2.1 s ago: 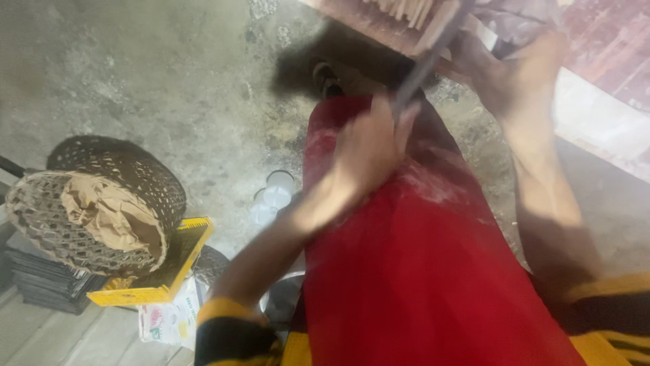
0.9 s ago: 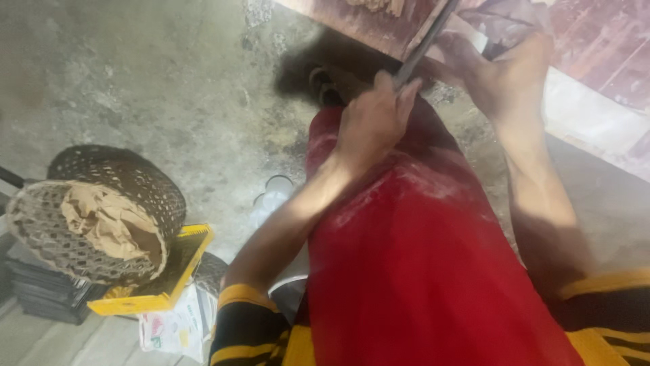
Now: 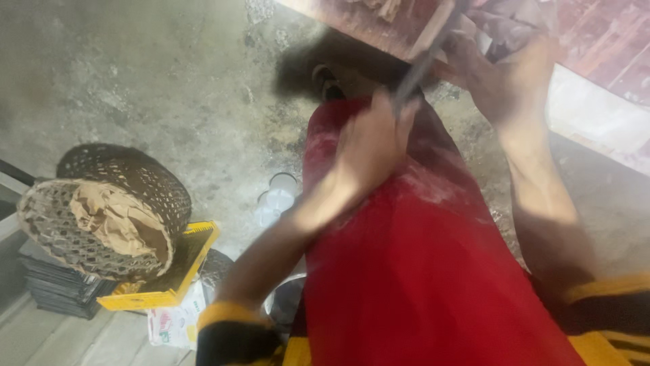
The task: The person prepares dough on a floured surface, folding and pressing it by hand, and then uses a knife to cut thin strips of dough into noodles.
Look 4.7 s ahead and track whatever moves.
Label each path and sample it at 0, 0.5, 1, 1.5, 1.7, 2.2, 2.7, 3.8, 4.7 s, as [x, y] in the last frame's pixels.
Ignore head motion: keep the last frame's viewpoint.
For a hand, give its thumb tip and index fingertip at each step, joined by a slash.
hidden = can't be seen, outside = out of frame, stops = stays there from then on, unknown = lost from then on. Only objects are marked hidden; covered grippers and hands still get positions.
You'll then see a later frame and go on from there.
long knife: [427, 59] [426, 68] [433, 55] [429, 66] [465, 70] [447, 54] [335, 179] hidden hidden
metal dough scraper: [506, 19] [514, 18] [509, 20] [524, 18] [528, 25] [515, 24] [529, 22] [483, 42] outside
pile of cut noodles: [380, 6] [380, 6] [380, 6] [380, 6] [380, 6] [380, 6] [366, 10] [417, 19] outside
left hand: [419, 99]/[398, 116] [400, 122]/[384, 134] [422, 98]/[399, 114] [415, 85]/[390, 95] [422, 120]/[397, 126] [428, 88]/[403, 97] [346, 53]/[322, 45] outside outside
right hand: [459, 36]/[456, 10] [467, 29]/[486, 23] [463, 33]/[467, 14] [473, 31]/[492, 23] [473, 36]/[485, 24] [463, 40]/[462, 18] [478, 49]/[497, 31] [427, 83]/[486, 30] outside

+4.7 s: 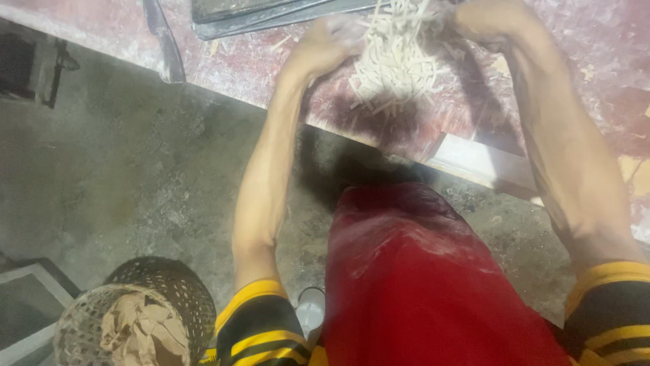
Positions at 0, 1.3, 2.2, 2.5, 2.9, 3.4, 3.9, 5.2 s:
long knife: [164, 39] [164, 39] [164, 39] [164, 39] [164, 39] [164, 39] [184, 29] [391, 114]
metal dough scraper: [443, 24] outside outside outside outside [408, 24] [605, 56] [467, 106]
pile of cut noodles: [394, 55] [396, 48] [386, 57] [383, 79] [385, 61] [382, 57] [436, 43] hidden
left hand: [356, 54]/[355, 28] [358, 33]/[349, 23] [301, 27]/[270, 16] [343, 59]/[348, 60] [351, 39]/[350, 33] [358, 108]/[346, 87] [245, 67]/[192, 46] [399, 166]/[390, 172]
right hand: [441, 18]/[437, 13] [390, 3]/outside outside outside [373, 3]/outside [392, 91]/outside [559, 61]/[591, 30] [440, 119]/[444, 114]

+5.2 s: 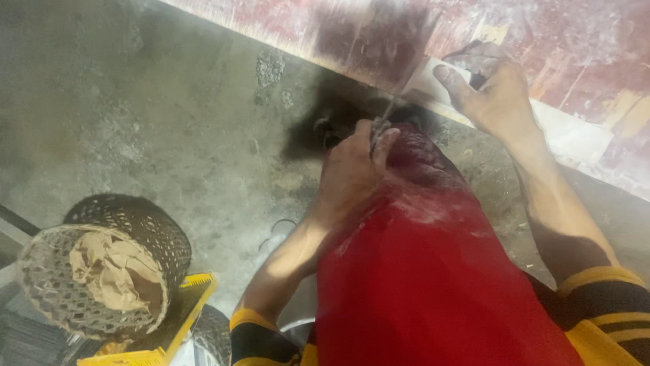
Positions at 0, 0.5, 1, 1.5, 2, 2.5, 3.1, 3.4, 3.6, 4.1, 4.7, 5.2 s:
long knife: [404, 83] [399, 67] [394, 76] [389, 62] [378, 73] [398, 70] [389, 77] [405, 71] [398, 62] [393, 73] [393, 60] [407, 70]
metal dough scraper: [475, 56] [468, 45] [474, 48] [465, 46] [464, 47] [465, 43] [463, 43] [471, 40] [462, 45] [464, 47] [463, 41] [468, 54]
left hand: [389, 132]/[376, 136] [403, 129]/[382, 137] [402, 137]/[386, 147] [406, 104]/[394, 117] [388, 127]/[381, 140] [399, 128]/[385, 143] [390, 135]/[376, 146] [397, 137]/[383, 150] [405, 115]/[390, 130] [393, 135]/[377, 144] [397, 121]/[380, 130] [400, 135]/[382, 147]
right hand: [441, 72]/[445, 64] [429, 62]/[441, 75] [433, 66]/[441, 62] [426, 61]/[434, 57] [430, 61]/[437, 57] [428, 61]/[430, 57] [431, 61]/[435, 58] [428, 54]/[427, 55] [426, 61]/[420, 56] [426, 65]/[433, 66] [424, 62]/[423, 56] [428, 66]/[434, 63]

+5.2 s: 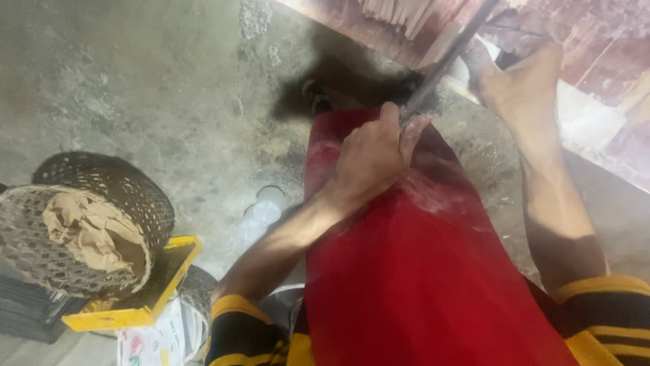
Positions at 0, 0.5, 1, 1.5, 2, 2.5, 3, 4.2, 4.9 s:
long knife: [449, 57] [439, 48] [455, 58] [439, 49] [453, 62] [444, 43] [462, 60] [450, 71] [461, 75]
metal dough scraper: [516, 29] [508, 28] [522, 30] [514, 26] [517, 36] [521, 21] [523, 35] [525, 38] [529, 47]
left hand: [418, 121]/[395, 130] [419, 102]/[395, 110] [423, 120]/[397, 130] [425, 94]/[403, 107] [420, 124]/[397, 132] [426, 100]/[405, 108] [423, 127]/[401, 136] [421, 124]/[401, 139] [425, 134]/[401, 146]
right hand: [464, 39]/[471, 35] [458, 45]/[466, 37] [470, 38]/[474, 39] [460, 42]/[464, 34] [474, 48]/[479, 42] [467, 41]/[472, 28] [476, 48]/[478, 40] [478, 53]/[481, 41] [479, 56]/[484, 48]

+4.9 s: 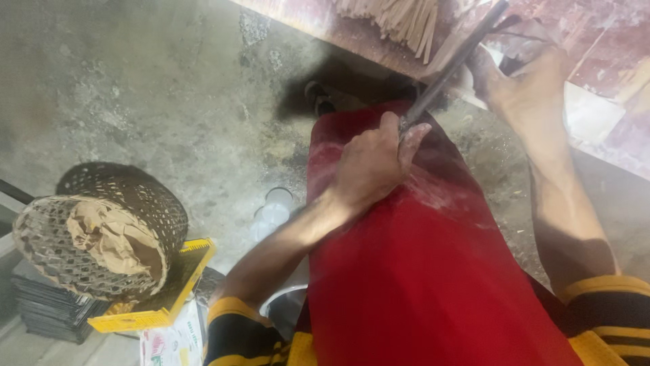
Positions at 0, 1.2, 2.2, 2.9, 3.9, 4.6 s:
long knife: [451, 67] [455, 64] [402, 77] [424, 59] [425, 65] [423, 72]
metal dough scraper: [518, 35] [524, 39] [496, 37] [486, 38] stops
left hand: [417, 129]/[395, 141] [416, 128]/[397, 142] [388, 131]/[374, 141] [411, 105]/[394, 118] [403, 114]/[385, 123] [407, 119]/[388, 132]
right hand: [467, 47]/[472, 38] [470, 55]/[472, 46] [448, 56]/[459, 48] [436, 54]/[432, 46] [439, 56]/[443, 46] [441, 55]/[442, 50]

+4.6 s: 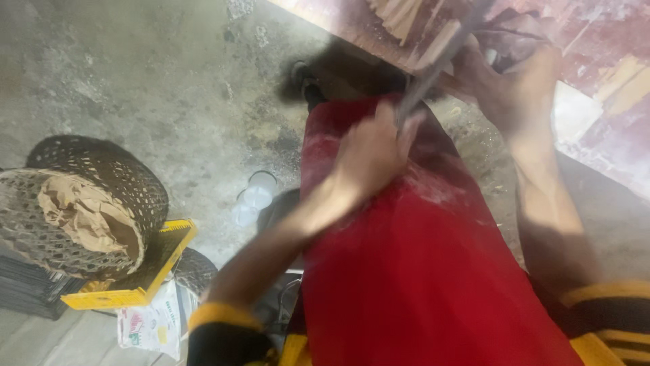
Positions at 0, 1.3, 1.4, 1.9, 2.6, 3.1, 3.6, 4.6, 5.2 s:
long knife: [439, 65] [420, 82] [411, 68] [437, 74] [450, 75] [449, 50] [448, 74] [450, 72] [412, 74]
metal dough scraper: [510, 33] [512, 42] [515, 38] [511, 40] [522, 46] [522, 37] [525, 44] [526, 40] [524, 37]
left hand: [420, 111]/[398, 125] [398, 131]/[381, 137] [395, 133]/[377, 142] [418, 115]/[395, 128] [418, 135]/[394, 146] [427, 103]/[402, 112] [415, 140]/[390, 148] [418, 141]/[392, 147] [395, 133]/[381, 145]
right hand: [461, 47]/[462, 42] [463, 55]/[472, 52] [470, 56]/[474, 56] [467, 53]/[471, 39] [478, 61]/[481, 49] [465, 59]/[473, 47] [473, 58]/[475, 50] [477, 58]/[479, 50] [473, 63]/[474, 58]

